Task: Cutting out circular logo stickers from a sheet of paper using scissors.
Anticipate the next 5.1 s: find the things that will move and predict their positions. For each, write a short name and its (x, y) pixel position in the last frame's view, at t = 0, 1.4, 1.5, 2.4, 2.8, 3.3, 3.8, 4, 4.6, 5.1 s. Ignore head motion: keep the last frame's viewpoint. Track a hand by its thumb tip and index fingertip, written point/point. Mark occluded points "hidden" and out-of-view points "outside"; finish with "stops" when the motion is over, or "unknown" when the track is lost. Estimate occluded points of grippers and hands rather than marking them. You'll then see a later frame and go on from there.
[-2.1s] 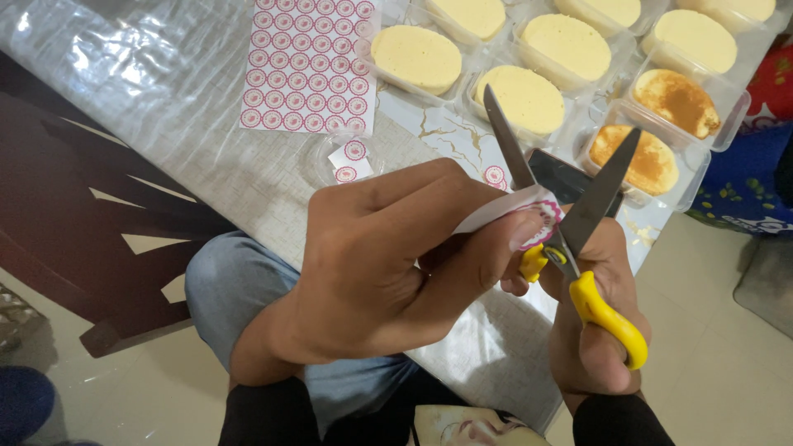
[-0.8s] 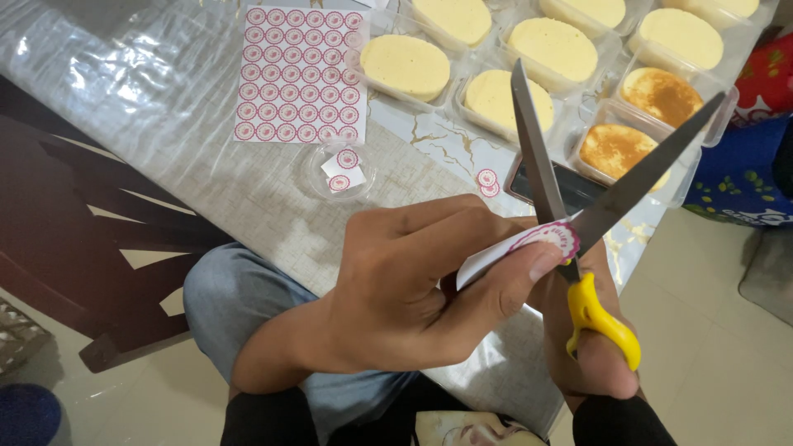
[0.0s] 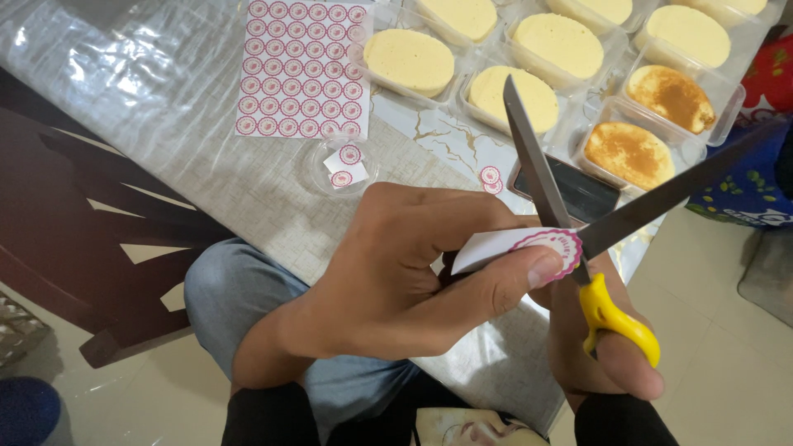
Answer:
yellow-handled scissors: (579, 264) (565, 253) (564, 253) (569, 258) (557, 257) (560, 228) (553, 226) (555, 227) (553, 230) (575, 232)
paper piece with pink round logo sticker: (530, 250) (521, 228) (521, 227) (526, 230) (516, 214) (526, 181) (530, 165) (531, 169) (531, 172) (538, 192)
left hand: (545, 266)/(542, 254) (525, 226)/(519, 205) (525, 226)/(519, 205) (532, 232)/(526, 211) (525, 215)/(512, 192) (540, 226)/(486, 246) (521, 182)/(495, 212) (525, 191)/(492, 220) (527, 194)/(489, 228) (547, 221)/(505, 236)
right hand: (605, 267)/(533, 199) (636, 366)/(531, 227) (637, 362)/(532, 226) (638, 353)/(535, 231) (637, 352)/(533, 236) (636, 346)/(524, 238) (643, 339)/(492, 234) (649, 356)/(496, 238) (630, 332)/(514, 234) (619, 276)/(526, 190)

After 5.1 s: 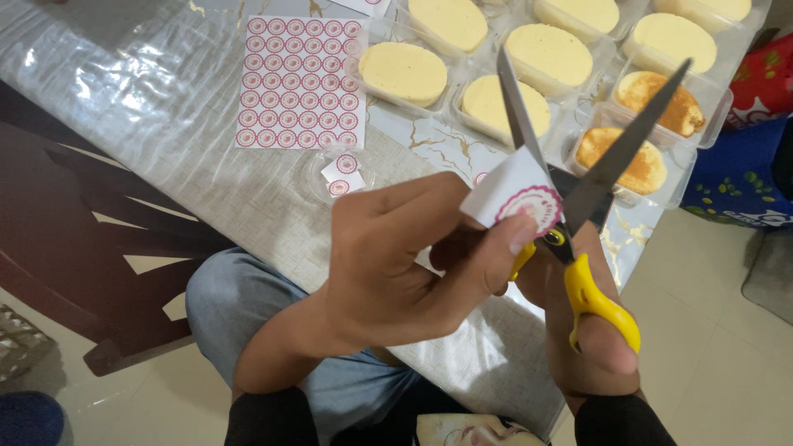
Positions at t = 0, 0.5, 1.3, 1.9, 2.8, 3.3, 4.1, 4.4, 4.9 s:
yellow-handled scissors: (559, 237) (568, 243) (567, 247) (565, 250) (645, 175) (599, 208) (700, 178) (709, 166) (534, 235)
paper piece with pink round logo sticker: (517, 198) (528, 217) (524, 225) (523, 231) (490, 257) (507, 251) (555, 217) (561, 202) (500, 148)
left hand: (525, 226)/(487, 241) (540, 241)/(543, 211) (528, 244)/(462, 270) (529, 251)/(515, 248) (485, 290)/(436, 287) (496, 280)/(456, 275) (560, 247)/(517, 234) (551, 224)/(538, 213) (487, 168)/(465, 204)
right hand: (593, 277)/(515, 197) (606, 293)/(526, 205) (631, 326)/(534, 194) (581, 294)/(523, 191) (592, 302)/(547, 204) (503, 264)/(523, 218) (570, 241)/(601, 192) (572, 225)/(600, 183) (569, 348)/(498, 223)

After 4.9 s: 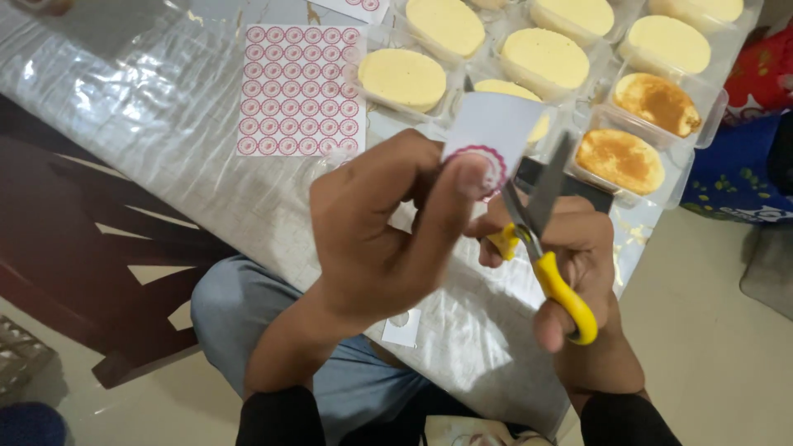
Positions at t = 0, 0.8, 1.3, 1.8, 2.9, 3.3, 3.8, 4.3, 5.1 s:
yellow-handled scissors: (525, 232) (512, 247) (527, 247) (532, 255) (535, 255) (526, 259) (523, 257) (549, 246) (562, 253)
paper piece with pink round logo sticker: (487, 145) (504, 164) (506, 186) (507, 192) (518, 199) (515, 200) (510, 200) (516, 205) (527, 222)
left hand: (474, 165)/(455, 200) (501, 174)/(451, 216) (512, 198)/(473, 226) (515, 212)/(506, 216) (520, 222)/(465, 254) (509, 226)/(489, 245) (505, 227)/(480, 246) (525, 233)/(533, 226) (532, 253)/(550, 231)
right hand: (561, 342)/(491, 220) (559, 363)/(483, 263) (582, 370)/(489, 235) (595, 370)/(490, 242) (597, 364)/(489, 264) (606, 380)/(491, 255) (602, 362)/(484, 255) (621, 363)/(503, 254) (630, 346)/(525, 210)

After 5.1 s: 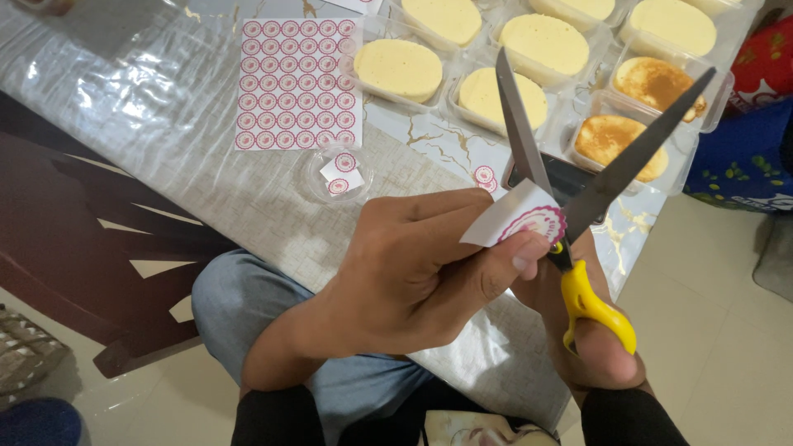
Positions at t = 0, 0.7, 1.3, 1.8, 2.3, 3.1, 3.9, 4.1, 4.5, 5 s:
yellow-handled scissors: (559, 249) (551, 244) (545, 248) (541, 240) (530, 241) (534, 257) (534, 256) (539, 248) (567, 243) (556, 256)
paper piece with pink round logo sticker: (520, 218) (507, 208) (497, 216) (493, 211) (466, 205) (476, 225) (475, 223) (486, 218) (523, 223) (514, 224)
left hand: (526, 250)/(544, 228) (520, 230)/(529, 213) (505, 252)/(514, 235) (501, 233)/(477, 240) (487, 219)/(488, 205) (492, 259)/(491, 247) (498, 259)/(491, 255) (503, 256)/(481, 254) (519, 232)/(517, 209) (514, 236)/(497, 224)
right hand: (626, 345)/(523, 205) (621, 350)/(510, 198) (607, 348)/(507, 237) (616, 361)/(491, 259) (610, 351)/(492, 248) (613, 384)/(497, 275) (606, 348)/(509, 259) (609, 343)/(509, 264) (583, 273)/(542, 166) (627, 354)/(525, 197)

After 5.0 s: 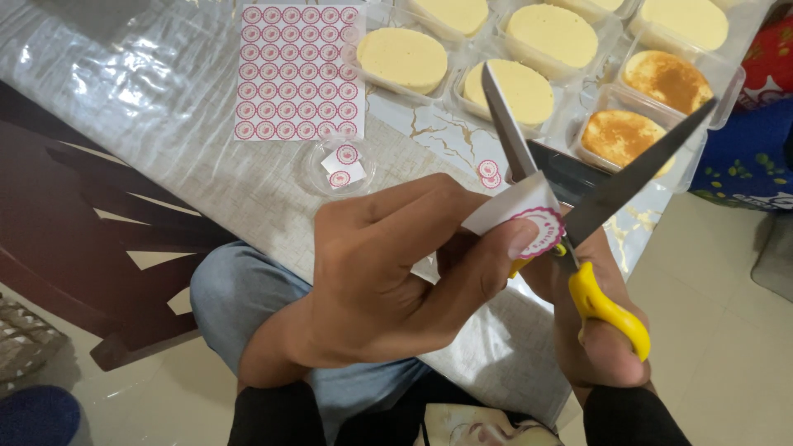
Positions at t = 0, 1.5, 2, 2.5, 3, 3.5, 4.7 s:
yellow-handled scissors: (564, 250) (555, 256) (553, 255) (545, 262) (542, 253) (541, 260) (532, 257)
paper piece with pink round logo sticker: (523, 217) (512, 223) (508, 224) (498, 233) (501, 226) (495, 221) (483, 205)
left hand: (523, 230)/(506, 218) (516, 227)/(491, 237) (510, 237)/(494, 233) (487, 245)/(450, 255) (498, 238)/(473, 239) (491, 232)/(461, 233) (482, 214)/(445, 216)
right hand: (640, 354)/(531, 189) (620, 359)/(513, 224) (618, 364)/(532, 232) (634, 370)/(516, 265) (619, 374)/(506, 265) (622, 368)/(513, 253) (620, 372)/(507, 279)

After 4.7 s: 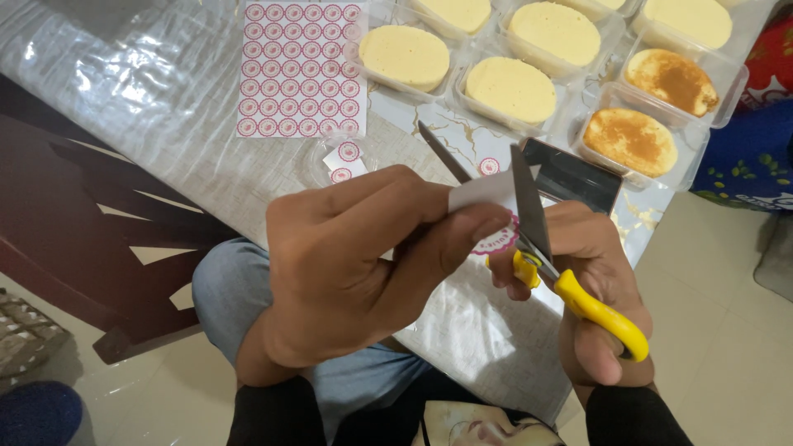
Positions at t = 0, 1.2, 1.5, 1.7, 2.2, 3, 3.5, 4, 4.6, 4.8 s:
yellow-handled scissors: (537, 260) (553, 245) (541, 253) (534, 242) (527, 241) (550, 241) (570, 252) (557, 253) (554, 246) (548, 249)
paper piece with pink round logo sticker: (488, 209) (516, 206) (514, 210) (510, 201) (502, 197) (513, 205) (530, 222) (517, 230) (513, 213) (510, 215)
left hand: (487, 219)/(449, 220) (494, 220)/(494, 190) (485, 216)/(483, 201) (487, 208)/(476, 208) (482, 205)/(468, 206) (500, 224)/(482, 235) (521, 258)/(475, 268) (501, 252)/(494, 252) (489, 207)/(467, 198) (493, 200)/(473, 189)
right hand: (626, 379)/(511, 282) (616, 358)/(520, 258) (612, 376)/(503, 252) (609, 358)/(501, 236) (598, 357)/(490, 248) (612, 325)/(498, 246) (536, 230)/(536, 201) (622, 340)/(519, 223) (631, 351)/(501, 249) (628, 365)/(493, 238)

